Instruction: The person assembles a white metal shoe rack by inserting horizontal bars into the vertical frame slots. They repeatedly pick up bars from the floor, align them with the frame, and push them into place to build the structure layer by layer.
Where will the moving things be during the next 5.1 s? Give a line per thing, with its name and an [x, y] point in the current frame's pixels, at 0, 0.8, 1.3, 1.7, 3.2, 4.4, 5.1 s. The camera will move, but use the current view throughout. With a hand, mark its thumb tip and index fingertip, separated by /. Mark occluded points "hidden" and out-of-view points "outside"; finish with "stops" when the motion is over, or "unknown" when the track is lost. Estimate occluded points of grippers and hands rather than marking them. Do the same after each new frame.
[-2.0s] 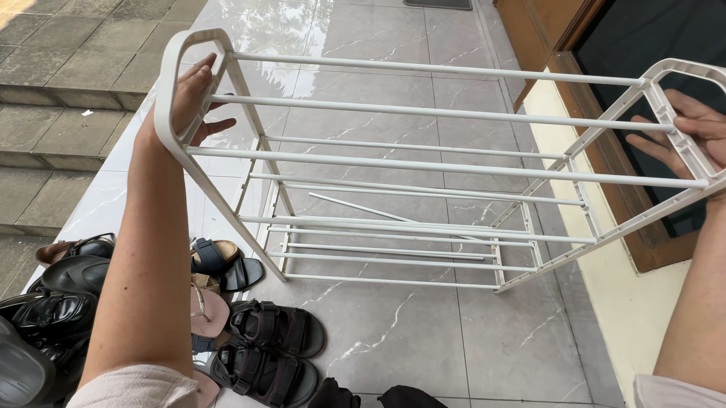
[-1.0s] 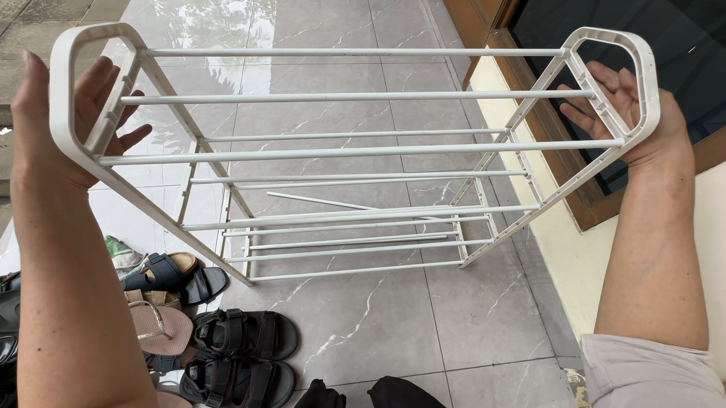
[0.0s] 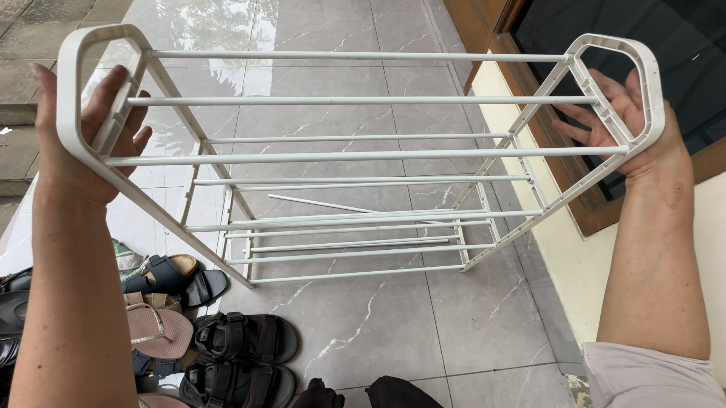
left hand: [30, 83]/[126, 75] [26, 92]/[98, 73] [68, 140]/[135, 140] [142, 165]/[179, 183] [203, 180]/[212, 186] stops
right hand: [643, 71]/[584, 76] [642, 80]/[582, 80] [636, 109]/[580, 112] [534, 156]/[525, 167] [520, 174]/[515, 177] [528, 161]/[514, 178] [523, 158]/[515, 174]

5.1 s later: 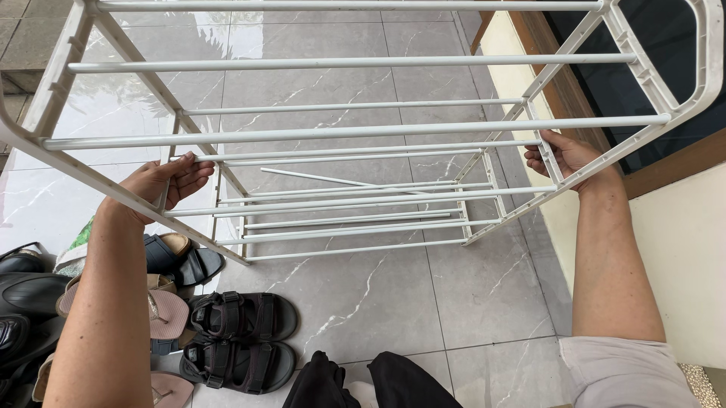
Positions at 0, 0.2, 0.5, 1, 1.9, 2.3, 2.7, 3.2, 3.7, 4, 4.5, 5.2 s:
left hand: [187, 154]/[199, 159] [188, 154]/[200, 160] [187, 155]/[199, 161] [183, 154]/[193, 159] [189, 152]/[204, 158] [185, 149]/[199, 156] [171, 141]/[190, 149] [93, 167]/[139, 161] [170, 250]/[169, 255] [271, 277]/[263, 277] [307, 303]/[288, 283] [308, 313]/[294, 293]
right hand: [542, 128]/[532, 145] [541, 117]/[521, 137] [533, 121]/[519, 137] [537, 121]/[522, 139] [538, 119]/[516, 142] [543, 120]/[522, 141] [562, 118]/[524, 142] [608, 173]/[580, 176] [521, 238]/[519, 245] [444, 263]/[451, 269] [422, 252]/[424, 240] [411, 208]/[411, 205]

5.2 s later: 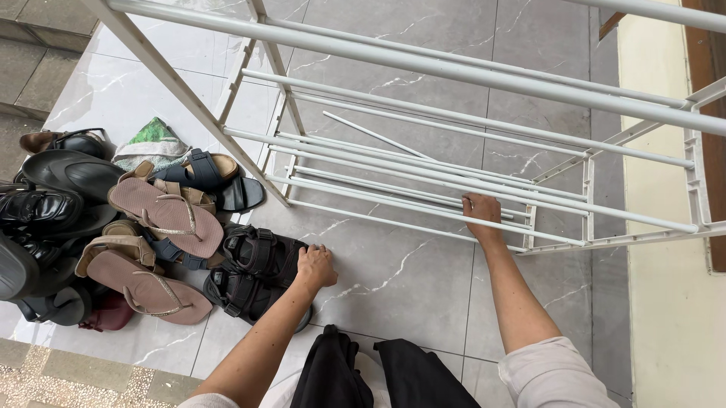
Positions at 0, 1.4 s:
right hand: [465, 200]/[465, 198] [483, 191]/[480, 186]

